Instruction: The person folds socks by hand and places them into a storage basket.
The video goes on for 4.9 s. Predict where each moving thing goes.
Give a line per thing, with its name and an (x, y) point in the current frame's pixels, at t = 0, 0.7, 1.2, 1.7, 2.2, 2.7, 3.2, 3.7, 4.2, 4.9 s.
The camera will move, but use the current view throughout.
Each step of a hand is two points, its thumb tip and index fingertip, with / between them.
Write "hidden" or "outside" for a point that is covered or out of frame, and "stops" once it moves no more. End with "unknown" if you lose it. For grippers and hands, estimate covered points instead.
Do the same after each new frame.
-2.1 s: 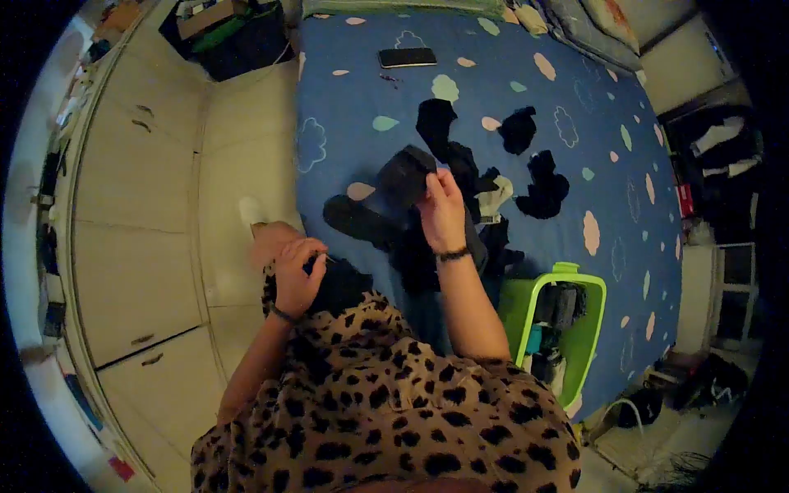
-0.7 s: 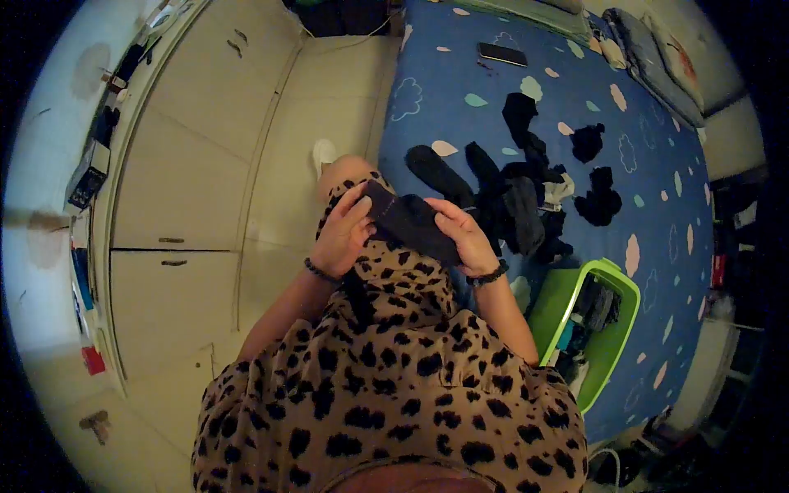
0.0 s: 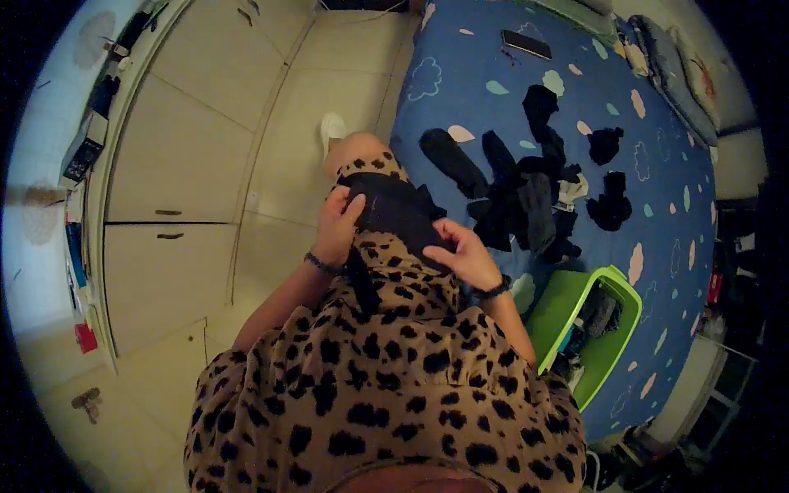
dark purplish-gray sock: (397, 219) (400, 245) (415, 259) (416, 259) (406, 256) stops
black sock: (392, 187) (392, 187) (392, 187) (392, 187) (400, 187) (399, 192) (388, 187) (408, 183) (422, 180) (422, 180)
dark gray ankle sock: (551, 142) (551, 142) (551, 142) (551, 142) (551, 142) (551, 142) (551, 142) (551, 142) (555, 154) (564, 125)
left hand: (363, 202)/(365, 196) (355, 218)/(357, 220) (402, 250)/(408, 229) (396, 251)/(384, 244) (365, 203)/(369, 184) (366, 178)/(371, 182) (354, 177)/(353, 172) (421, 209)/(433, 189) (399, 203)/(405, 173) (401, 142)/(403, 114)
right hand: (431, 241)/(432, 234) (446, 263)/(450, 261) (442, 270)/(444, 262) (442, 247)/(451, 239) (437, 185)/(433, 177) (455, 172)/(434, 181) (422, 182)/(427, 180) (469, 195)/(474, 186) (559, 176)/(563, 175) (561, 122)/(563, 124)

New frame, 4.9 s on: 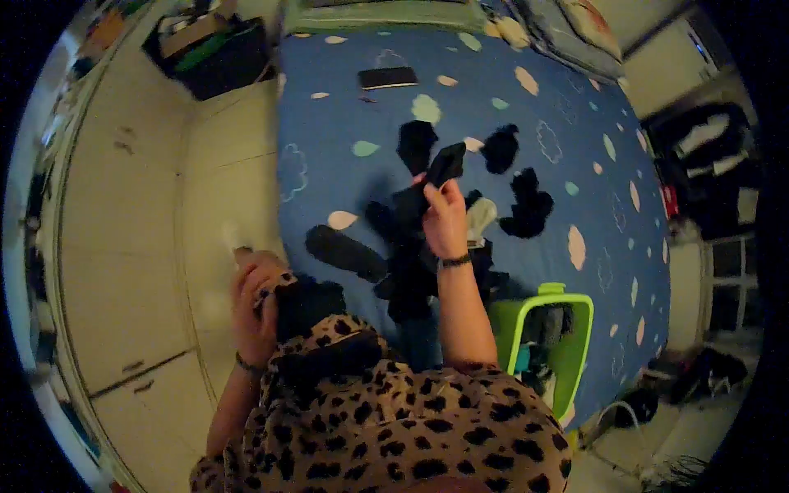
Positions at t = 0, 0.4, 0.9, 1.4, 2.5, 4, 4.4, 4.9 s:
dark gray ankle sock: (441, 168) (317, 247) (310, 274) (310, 308) (329, 323) (334, 341) (314, 334) (320, 326)
left hand: (271, 295)/(262, 266) (297, 258)/(308, 246) (260, 300)/(284, 285) (264, 326)/(286, 307) (304, 365)/(294, 361) (295, 351)/(302, 342) (270, 340)/(294, 327) (304, 370)/(302, 339)
right hand: (427, 186)/(432, 185) (329, 273)/(337, 253) (333, 289)/(327, 285) (317, 308)/(314, 297) (338, 335)/(340, 332) (324, 343)/(315, 338) (334, 359)/(313, 341) (324, 345)/(337, 343)

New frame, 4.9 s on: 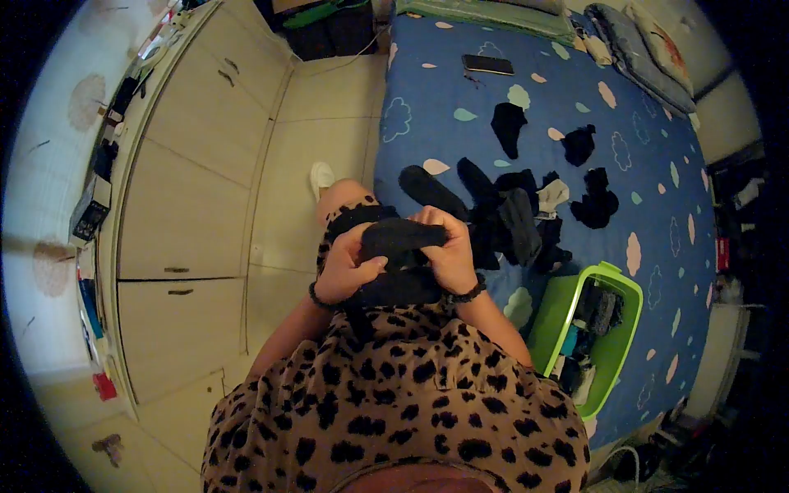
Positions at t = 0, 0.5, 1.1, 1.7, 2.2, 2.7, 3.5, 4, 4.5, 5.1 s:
dark gray ankle sock: (402, 239) (401, 242) (394, 253) (402, 256) (401, 271) (405, 262) (365, 232) (399, 233) (387, 242) (379, 219)
left hand: (383, 259)/(391, 230) (384, 251)/(391, 234) (357, 225)/(369, 239) (374, 223)/(384, 236) (377, 223)/(399, 227) (392, 246)/(411, 243) (374, 209)/(375, 211) (398, 238)/(400, 220) (390, 225)/(381, 225) (320, 217)/(317, 204)
right hand: (411, 239)/(425, 237) (405, 242)/(430, 246) (419, 242)/(418, 243) (430, 223)/(416, 227) (419, 245)/(397, 244) (419, 226)/(402, 230) (373, 287)/(370, 274) (397, 252)/(404, 242) (438, 221)/(434, 222) (452, 209)/(453, 212)

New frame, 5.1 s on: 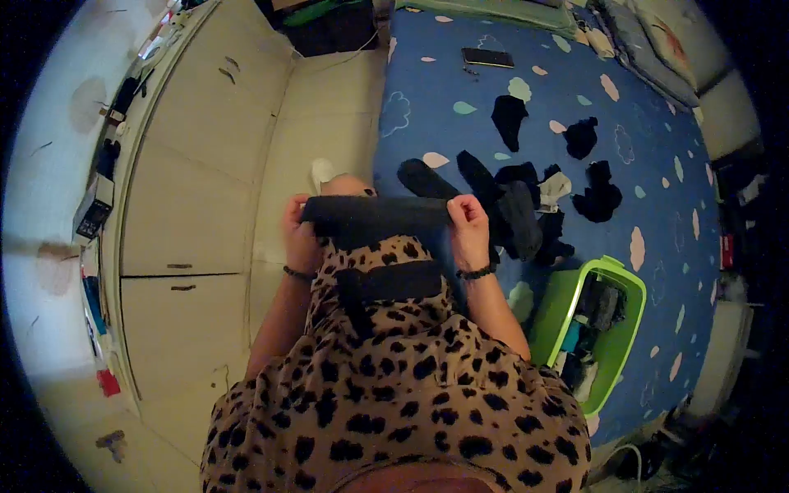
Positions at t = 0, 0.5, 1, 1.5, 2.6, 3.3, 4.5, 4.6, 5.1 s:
black sock: (374, 235) (374, 235) (374, 235) (374, 235) (374, 235) (374, 235) (412, 174) (432, 171) (425, 171)
dark gray ankle sock: (376, 212) (368, 223) (377, 201) (405, 215) (433, 169) (376, 185) (364, 234) (365, 233) (377, 241)
left hand: (317, 211)/(314, 198) (335, 227)/(340, 197) (359, 200)/(354, 192) (377, 198)/(377, 184) (404, 167)/(404, 147) (339, 152)/(351, 157) (342, 246)/(335, 225) (341, 237)/(333, 213) (403, 211)/(404, 181)
right hand: (450, 202)/(450, 205) (413, 201)/(415, 196) (385, 192)/(386, 188) (402, 186)/(394, 184) (439, 134)/(438, 127) (413, 185)/(416, 187) (443, 157)/(441, 154) (454, 154)/(447, 149) (466, 162)/(439, 148)

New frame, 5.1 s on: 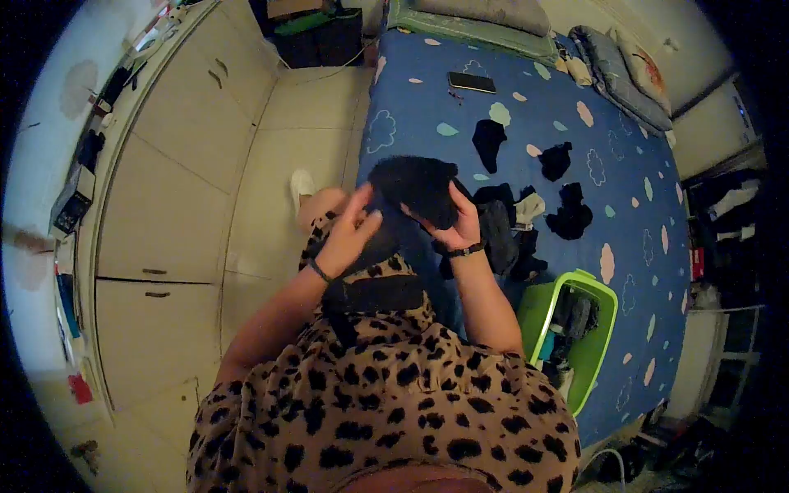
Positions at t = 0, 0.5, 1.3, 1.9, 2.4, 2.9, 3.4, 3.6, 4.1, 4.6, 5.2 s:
black sock: (417, 186) (413, 210) (416, 252) stops
dark gray ankle sock: hidden hidden (419, 203) (409, 190) (380, 203) (366, 225) (348, 227) (339, 207) (339, 225) (345, 230) (341, 243)
left hand: (390, 224)/(391, 196) (381, 185)/(393, 182) (387, 234)/(386, 218) (376, 211)/(377, 194) (373, 196)/(392, 195) (352, 227)/(360, 208) (322, 221)/(325, 212) (312, 198)/(314, 197) (303, 207)/(312, 217) (314, 226)/(314, 221) (295, 262)/(302, 258)
right hand: (453, 180)/(428, 166) (446, 211)/(421, 192) (437, 276)/(452, 272) (423, 201)/(428, 196) (425, 173)/(410, 176) (409, 188)/(399, 185) (376, 212)/(372, 198) (369, 197)/(372, 187) (379, 197)/(377, 197) (376, 203)/(374, 205) (400, 241)/(397, 240)

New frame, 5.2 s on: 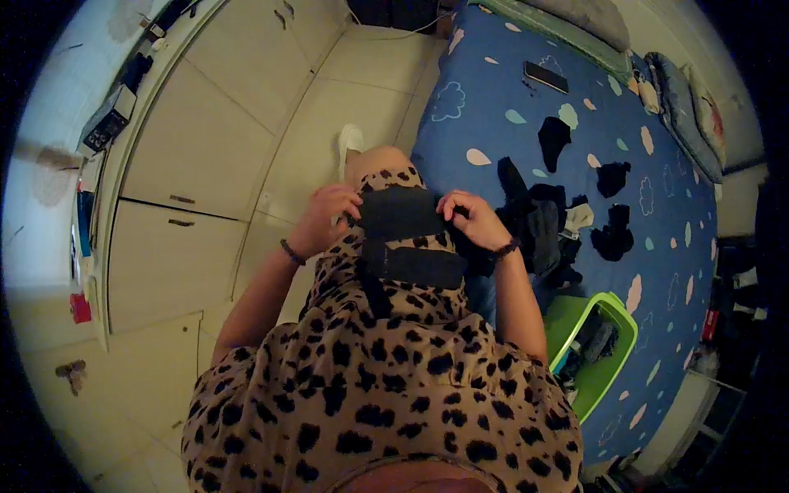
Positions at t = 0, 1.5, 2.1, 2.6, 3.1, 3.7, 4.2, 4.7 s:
dark gray ankle sock: (402, 227) (399, 223) (407, 216) (402, 210) (428, 196) (416, 207) (393, 197) (418, 215)
dark gray ankle sock: (399, 207) (398, 214) (404, 207) (403, 203) (432, 187) (435, 206) (420, 196) (447, 215)
left hand: (343, 216)/(352, 213) (357, 213)/(362, 214) (360, 196)/(359, 200) (361, 195)/(358, 193) (413, 202)/(427, 190) (427, 191)/(436, 186) (411, 173)/(422, 164) (432, 173)/(438, 170)
right hand: (456, 218)/(454, 217) (438, 208)/(444, 213) (454, 198)/(460, 203) (446, 205)/(453, 206) (438, 188)/(443, 181) (426, 185)/(433, 180) (433, 180)/(435, 164) (448, 191)/(449, 177)

